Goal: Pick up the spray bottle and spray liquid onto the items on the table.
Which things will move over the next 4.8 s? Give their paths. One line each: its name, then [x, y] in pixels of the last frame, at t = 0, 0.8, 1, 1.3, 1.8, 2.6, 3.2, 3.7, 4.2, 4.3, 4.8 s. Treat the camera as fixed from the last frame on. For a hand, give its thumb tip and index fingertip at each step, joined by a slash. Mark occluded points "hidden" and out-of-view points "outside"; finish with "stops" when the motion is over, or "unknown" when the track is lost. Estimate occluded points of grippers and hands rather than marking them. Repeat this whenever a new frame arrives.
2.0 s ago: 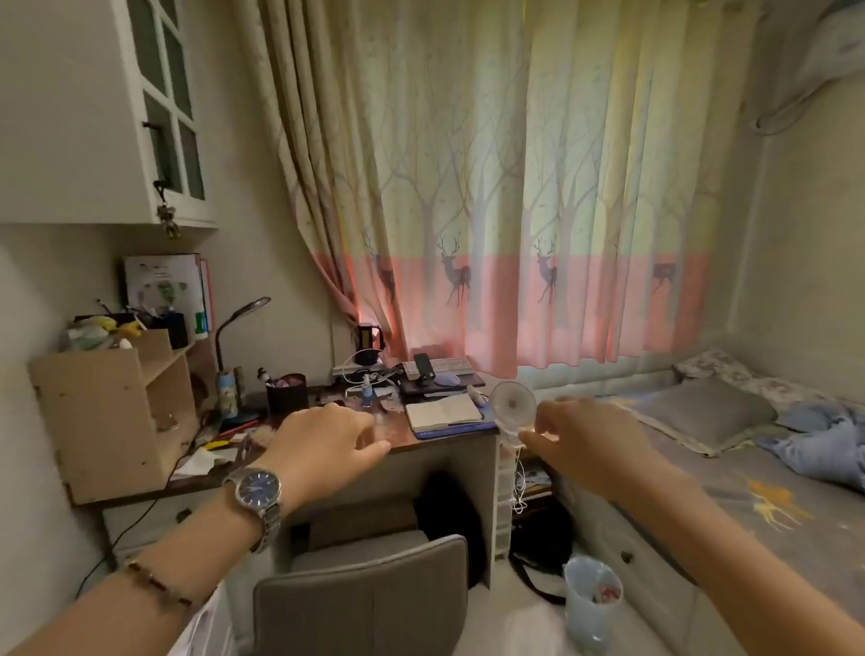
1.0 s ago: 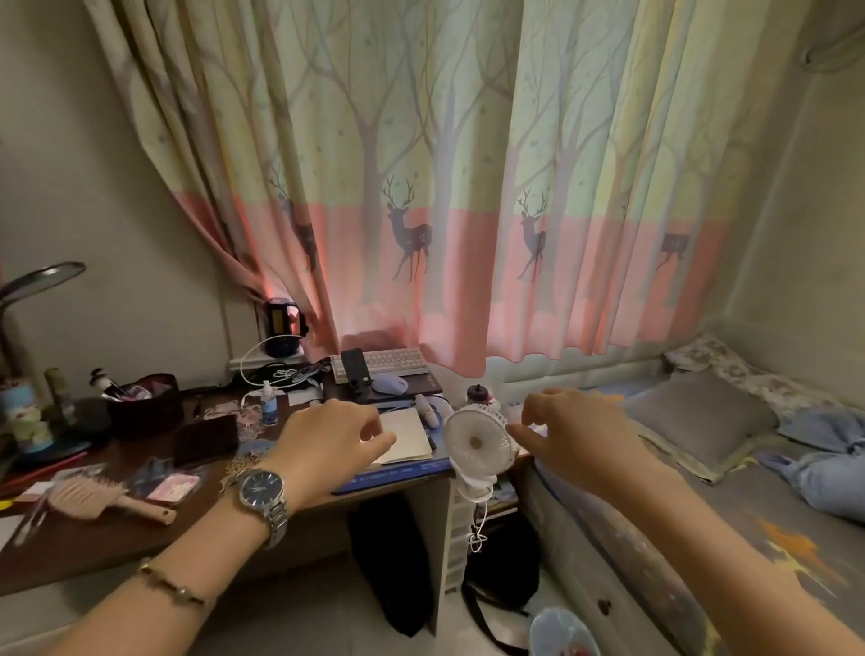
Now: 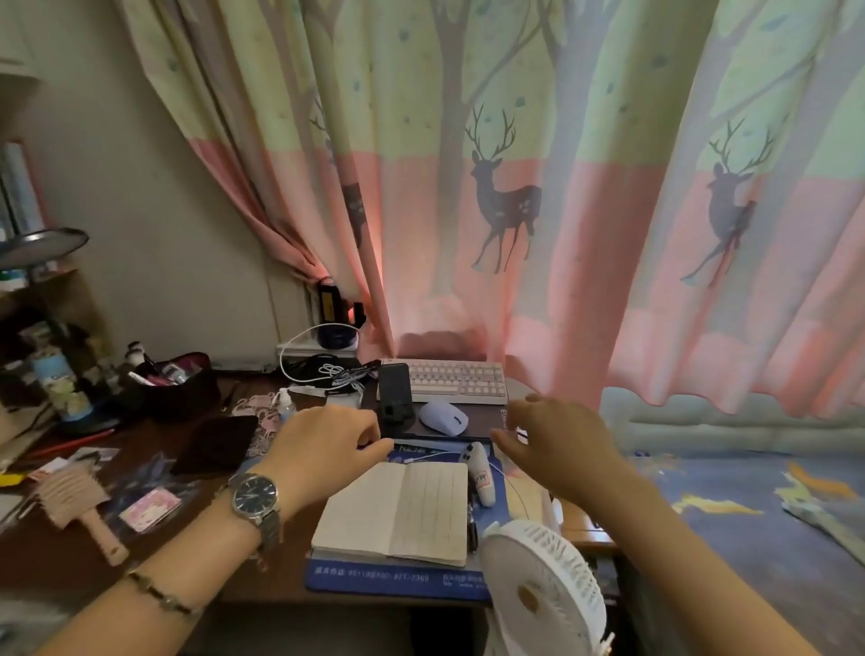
small spray bottle with blue label: [285, 408] [285, 408] [285, 408] [285, 408] [285, 408] [285, 408] [285, 408] [285, 408] [285, 416] [285, 416] [275, 432]
left hand: [398, 432]/[380, 438] [319, 350]/[314, 355] [284, 372]/[280, 376] [223, 431]/[222, 429] [161, 461]/[163, 461] [129, 474]/[129, 475] [148, 463]/[152, 463] [183, 441]/[182, 443] [218, 430]/[217, 433] [221, 432]/[219, 434] [207, 446]/[204, 448]
right hand: [490, 415]/[507, 415] [353, 346]/[371, 351] [315, 372]/[332, 374] [267, 444]/[284, 440] [212, 476]/[232, 476] [188, 470]/[207, 470] [234, 439]/[243, 416] [272, 413]/[282, 383] [278, 416]/[278, 387] [277, 415]/[277, 386] [252, 419]/[263, 391]

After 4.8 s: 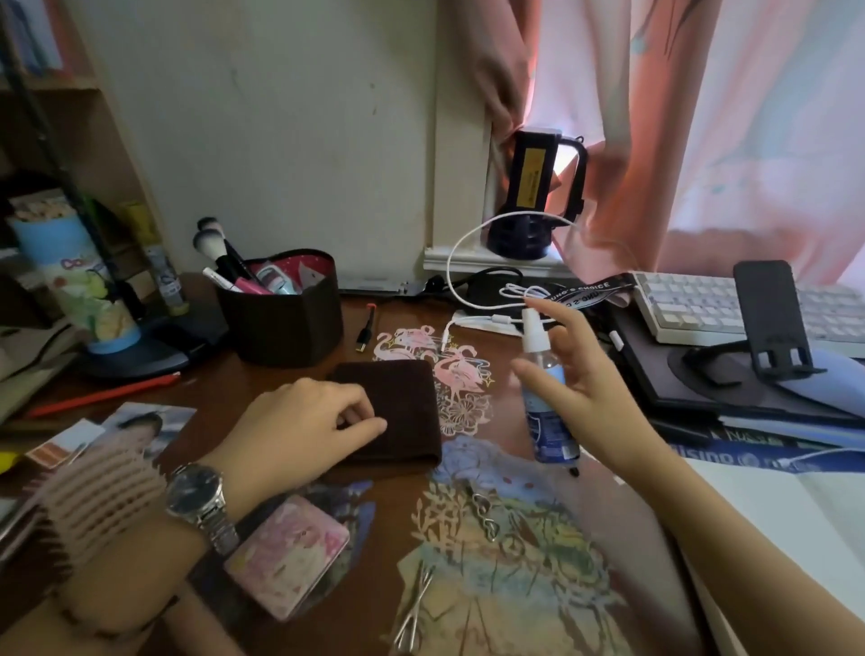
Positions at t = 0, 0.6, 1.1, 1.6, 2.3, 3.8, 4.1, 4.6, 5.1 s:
small spray bottle with blue label: [546, 394] [586, 546] [624, 609] [661, 600] [684, 593] [706, 520] [686, 545] [665, 557] [653, 573]
pink square cartoon compact: [286, 556] [294, 545] [325, 544] [323, 557] stops
long black hair clip: [556, 437] [556, 437] [556, 437] [556, 437] [556, 437] [561, 451] [517, 533] [468, 571] [478, 569]
left hand: [393, 417]/[376, 421] [321, 598]/[302, 499] [355, 593]/[340, 480] outside/[429, 581] [468, 594]/[461, 511] [550, 405]/[541, 401] [516, 476]/[510, 466] [462, 505]/[457, 497] [464, 501]/[456, 492]
right hand: [510, 362]/[523, 300] [524, 520]/[535, 428] [560, 587]/[566, 492] [594, 570]/[609, 480] [627, 562]/[646, 473] [652, 483]/[677, 413] [630, 509]/[654, 433] [605, 528]/[625, 449] [598, 538]/[609, 454]

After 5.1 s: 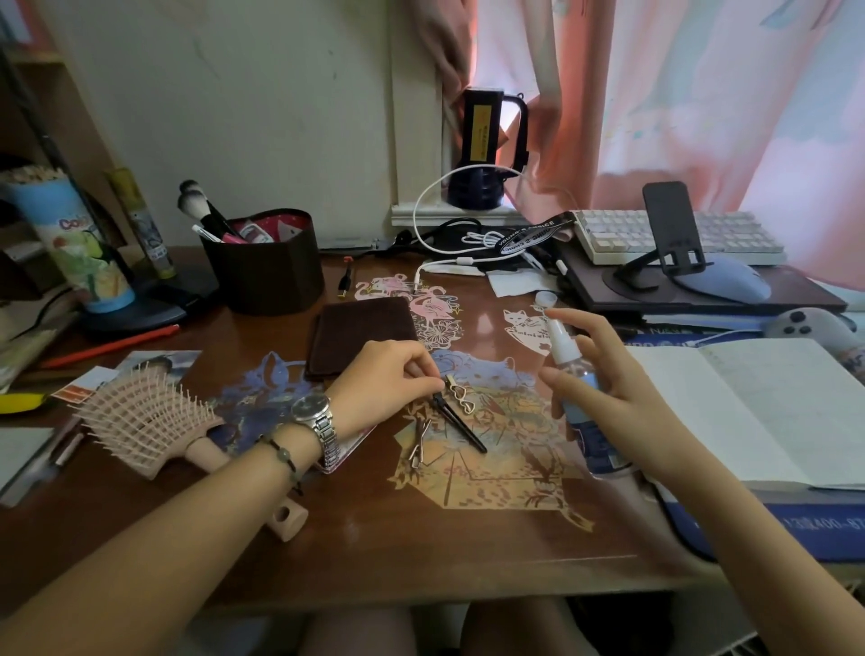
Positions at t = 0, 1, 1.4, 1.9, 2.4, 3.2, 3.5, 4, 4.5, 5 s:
small spray bottle with blue label: [581, 395] [558, 425] [545, 422] [545, 432] [504, 424] [407, 443] [397, 446] [354, 481] [337, 487] [352, 472]
left hand: [444, 383]/[437, 379] [317, 439]/[318, 435] [316, 435]/[314, 436] [316, 434]/[315, 441] [311, 435]/[312, 433] [205, 464]/[216, 456] [153, 457]/[154, 444] [137, 467]/[137, 448] stops
right hand: [540, 367]/[544, 311] [519, 403]/[514, 334] [510, 417]/[499, 343] [517, 433]/[502, 370] [475, 429]/[453, 363] [387, 450]/[356, 390] [379, 455]/[339, 390] [329, 476]/[275, 411] [320, 501]/[269, 441] [333, 482]/[282, 411]

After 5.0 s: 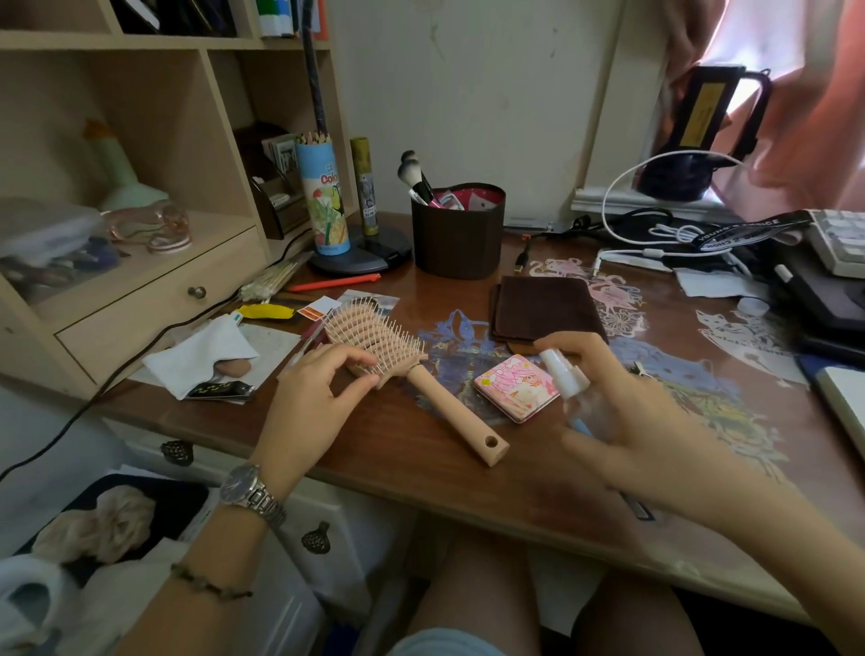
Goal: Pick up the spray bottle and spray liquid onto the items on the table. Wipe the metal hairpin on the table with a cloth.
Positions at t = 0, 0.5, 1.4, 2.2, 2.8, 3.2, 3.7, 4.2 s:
small spray bottle with blue label: [589, 417] [679, 373] [750, 277] [743, 279] [746, 272] stops
dark brown cloth: [546, 310] [546, 310] [546, 310] [546, 310] [546, 310] [552, 310] [550, 312] [564, 301]
left hand: [375, 377]/[376, 361] [401, 372]/[401, 357] [532, 297]/[537, 288] [550, 301]/[553, 292] [541, 302]/[544, 293] [533, 314]/[538, 301] [526, 319]/[534, 306] [526, 322]/[534, 309]
right hand: [551, 425]/[531, 349] [639, 354]/[652, 266] [727, 276]/[775, 219] [721, 283]/[767, 220] [637, 270]/[657, 231] [581, 323]/[582, 292] [577, 331]/[571, 287] [595, 316]/[589, 271]

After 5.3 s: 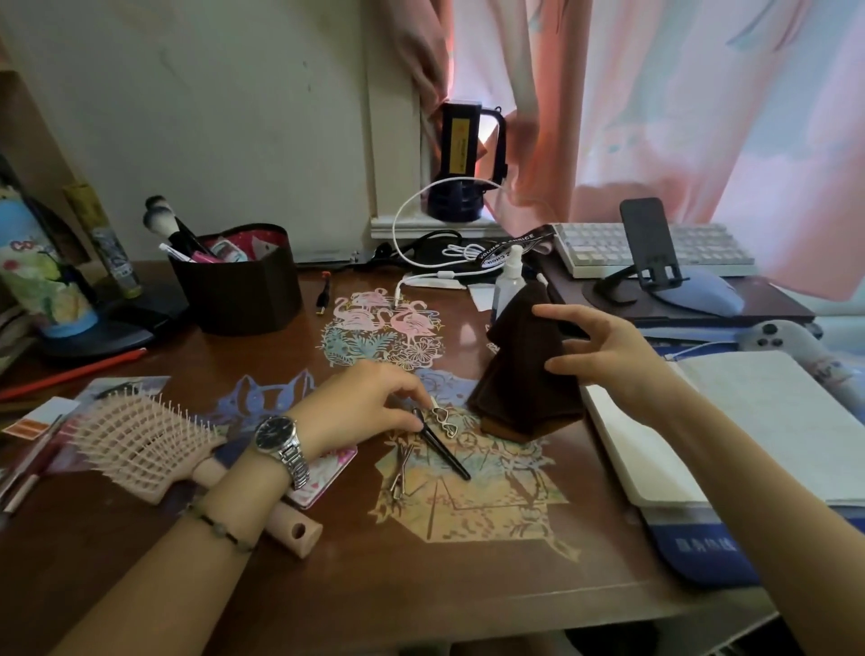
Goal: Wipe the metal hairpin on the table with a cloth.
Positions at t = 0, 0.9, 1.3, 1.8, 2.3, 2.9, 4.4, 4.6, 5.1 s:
dark brown cloth: [527, 368] [520, 375] [517, 374] [517, 373] [517, 373] [510, 376] [529, 361] [550, 339] [472, 405]
long black hair clip: [442, 448] [442, 448] [442, 448] [442, 448] [437, 447] [330, 363] [287, 380] stops
silver heart-shaped metal hairpin: [442, 418] [442, 418] [442, 418] [442, 418] [442, 418] [442, 418] [442, 424] [433, 431] [420, 445]
silver crossed metal hairpin: [400, 475] [399, 460] [384, 423] [367, 384] [361, 384] [352, 383] stops
left hand: [426, 424]/[436, 407] [430, 467]/[406, 434] [400, 423]/[391, 399] [367, 376]/[365, 359] [425, 408]/[421, 404] [298, 346]/[300, 345] [428, 408]/[420, 407] [420, 414]/[414, 412] [414, 428]/[404, 427]
right hand: [548, 370]/[531, 314] [539, 381]/[523, 324] [535, 381]/[519, 324] [533, 381]/[517, 324] [533, 381]/[516, 325] [523, 385]/[506, 330] [547, 350]/[557, 289] [570, 325]/[576, 261] [475, 443]/[451, 382]

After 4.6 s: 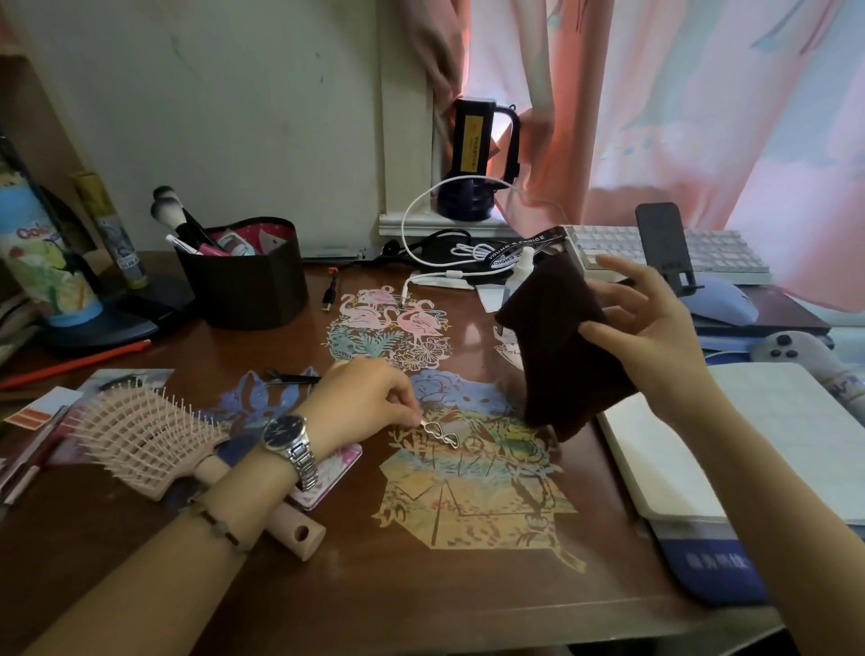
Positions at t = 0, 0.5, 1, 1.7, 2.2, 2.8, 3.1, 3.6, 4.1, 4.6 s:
dark brown cloth: [564, 345] [483, 409] [495, 425] [482, 423] [485, 423] [471, 421] [478, 419] [476, 419] [483, 417] [473, 416]
silver heart-shaped metal hairpin: [439, 434] [426, 448] [416, 449] [408, 448] stops
left hand: [427, 416]/[421, 414] [420, 431]/[410, 429] [415, 432]/[405, 429] [414, 428]/[410, 426] [415, 429]/[406, 426] stops
right hand: [583, 331]/[592, 266] [483, 448]/[460, 386] [460, 472]/[440, 428] [451, 468]/[423, 438] [469, 473]/[438, 444] [434, 461]/[410, 430] [461, 463]/[432, 438] [445, 463]/[420, 434] [483, 464]/[451, 439] [451, 459]/[422, 429]

